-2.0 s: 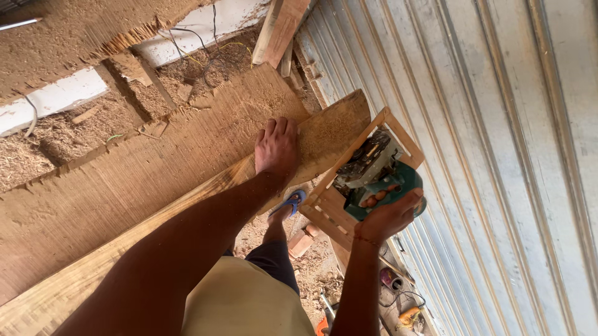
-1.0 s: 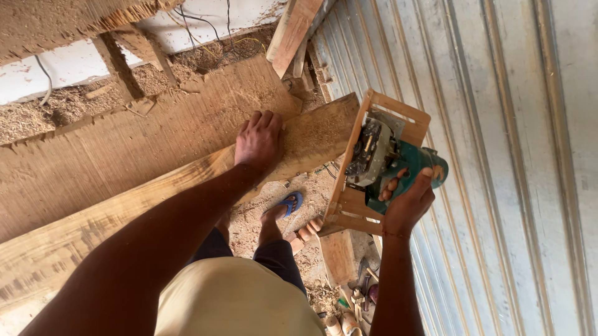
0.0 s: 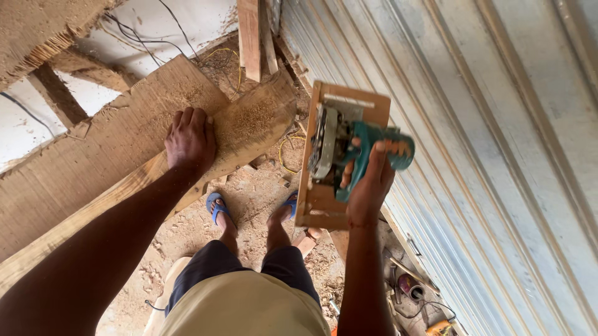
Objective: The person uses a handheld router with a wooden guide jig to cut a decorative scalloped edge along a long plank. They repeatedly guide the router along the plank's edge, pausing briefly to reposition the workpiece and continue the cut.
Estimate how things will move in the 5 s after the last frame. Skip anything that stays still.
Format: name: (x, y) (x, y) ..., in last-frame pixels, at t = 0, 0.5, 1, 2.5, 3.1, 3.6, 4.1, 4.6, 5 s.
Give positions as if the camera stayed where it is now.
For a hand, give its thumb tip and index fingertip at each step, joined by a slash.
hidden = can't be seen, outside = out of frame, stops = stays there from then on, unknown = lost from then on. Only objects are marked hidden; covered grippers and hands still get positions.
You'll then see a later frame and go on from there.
teal power saw with wooden guide base: (348, 153) (314, 174) (287, 177) (315, 146) (327, 116) (353, 103) (341, 133) (324, 134) (323, 131)
long wooden plank with curved end: (127, 188) (132, 186) (143, 187) (135, 195) (134, 196) (125, 191) (127, 192) (136, 197) (138, 200)
left hand: (209, 116)/(205, 123) (218, 116)/(216, 125) (231, 120)/(228, 125) (232, 126)/(230, 125) (225, 121)/(220, 125) (207, 118)/(203, 125) (209, 114)/(205, 120) (220, 115)/(214, 117) (226, 114)/(221, 113)
right hand: (384, 145)/(363, 141) (364, 181)/(336, 167) (338, 194)/(315, 179) (361, 148)/(337, 158) (369, 106)/(347, 123) (384, 92)/(357, 98) (382, 119)/(356, 135) (375, 123)/(350, 138) (376, 115)/(352, 133)

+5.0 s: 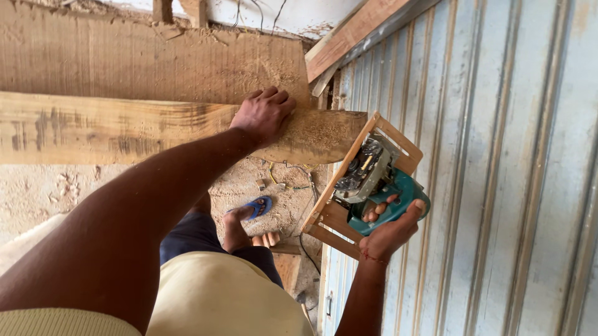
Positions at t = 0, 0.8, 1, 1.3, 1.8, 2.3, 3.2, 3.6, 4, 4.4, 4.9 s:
teal power saw with wooden guide base: (370, 185) (370, 185) (372, 183) (374, 180) (377, 178) (379, 174) (385, 166) (387, 161) (390, 145) (398, 171) (368, 204)
right hand: (424, 203)/(391, 202) (426, 203)/(391, 202) (427, 201)/(393, 200) (430, 197)/(396, 198) (434, 194)/(400, 194) (437, 187)/(404, 190) (442, 178)/(411, 183) (444, 172)/(412, 176) (450, 153)/(417, 158) (459, 180)/(423, 172) (417, 228)/(390, 210)

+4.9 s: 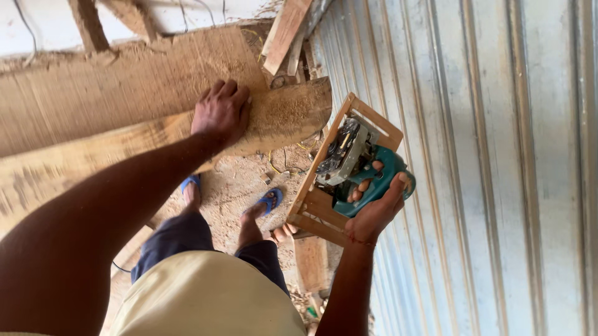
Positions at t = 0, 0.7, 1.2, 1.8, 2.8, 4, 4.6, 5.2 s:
teal power saw with wooden guide base: (351, 166) (318, 172) (319, 167) (336, 158) (380, 143) (348, 148) (346, 143) (352, 132)
long wooden plank with curved end: (138, 143) (147, 142) (148, 143) (147, 145) (148, 148) (144, 153) (145, 156) (147, 157)
left hand: (248, 99)/(243, 102) (259, 114)/(257, 107) (256, 119)/(260, 110) (254, 121)/(260, 112) (239, 81)/(232, 89) (252, 86)/(248, 94) (257, 89)/(252, 97) (258, 90)/(253, 97)
right hand: (405, 175)/(375, 165) (369, 200)/(341, 193) (370, 196)/(340, 190) (387, 177)/(356, 176) (430, 132)/(396, 131) (406, 148)/(375, 155) (405, 145)/(373, 154) (409, 130)/(378, 143)

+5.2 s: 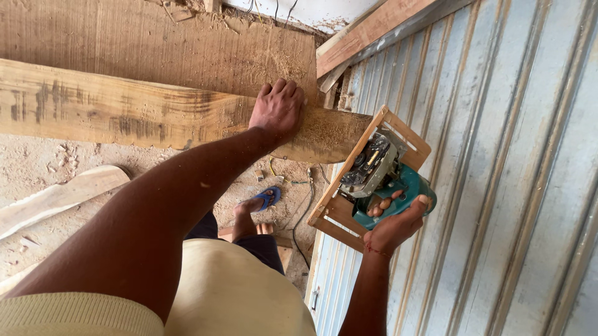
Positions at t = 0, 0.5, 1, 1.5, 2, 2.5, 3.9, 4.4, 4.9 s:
teal power saw with wooden guide base: (376, 177) (391, 152) (399, 186) (386, 179) (385, 168) (389, 163) (393, 154) (395, 150) (397, 146)
left hand: (305, 102)/(296, 104) (303, 101)/(294, 103) (295, 92)/(284, 95) (299, 91)/(288, 96) (305, 92)/(291, 96) stops
right hand: (429, 198)/(395, 197) (444, 162)/(412, 165) (446, 197)/(415, 184) (434, 191)/(404, 191) (441, 179)/(410, 182) (445, 172)/(416, 176) (451, 158)/(420, 165) (453, 151)/(423, 159) (452, 144)/(422, 154)

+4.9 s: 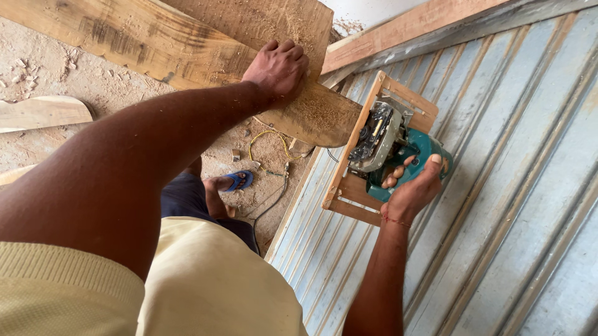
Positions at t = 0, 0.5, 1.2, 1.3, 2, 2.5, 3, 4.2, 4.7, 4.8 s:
teal power saw with wooden guide base: (386, 148) (397, 135) (368, 209) (360, 210) (338, 190) (340, 186) (361, 177) (368, 207) (338, 214) (328, 213)
long wooden plank with curved end: (171, 47) (171, 49) (160, 38) (163, 38) (167, 46) (169, 50) (169, 52) (164, 34) (180, 34) (180, 84)
left hand: (309, 74)/(296, 72) (301, 72)/(288, 72) (292, 62)/(278, 66) (294, 65)/(281, 68) (302, 79)/(291, 82) (304, 85)/(295, 87) (302, 83)/(293, 86) (289, 61)/(276, 63) (294, 77)/(290, 75) (299, 94)/(294, 88)
right hand: (440, 158)/(408, 162) (441, 137)/(413, 141) (406, 231)/(379, 210) (396, 235)/(371, 215) (374, 228)/(345, 214) (380, 227)/(350, 213) (402, 211)/(371, 204) (396, 222)/(375, 203) (371, 247)/(353, 221) (359, 254)/(344, 226)

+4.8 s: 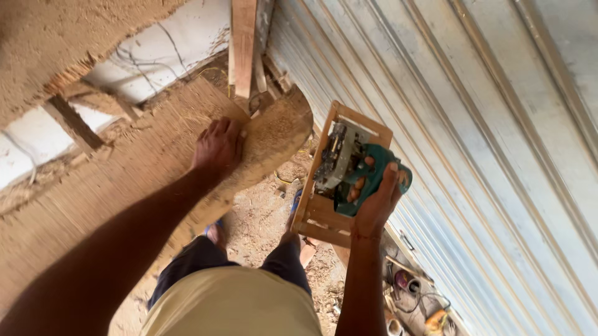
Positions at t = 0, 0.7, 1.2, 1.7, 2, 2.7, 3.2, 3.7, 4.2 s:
teal power saw with wooden guide base: (349, 169) (312, 184) (312, 178) (323, 166) (327, 164) (339, 131) (358, 121) (345, 160) (328, 169)
long wooden plank with curved end: (194, 219) (188, 231) (197, 232) (199, 231) (198, 231) (196, 226) stops
left hand: (246, 132)/(240, 132) (252, 137)/(252, 127) (256, 141)/(255, 133) (257, 143)/(256, 134) (256, 141)/(256, 134) (252, 140)/(249, 129) (231, 133)/(219, 134) (236, 133)/(230, 133) (243, 131)/(238, 139)
right hand: (395, 165)/(368, 161) (361, 194)/(335, 186) (358, 188)/(332, 191) (372, 179)/(347, 182) (377, 174)/(351, 179) (385, 126)/(362, 139) (390, 109)/(364, 115) (392, 157)/(361, 155) (378, 172)/(350, 168)

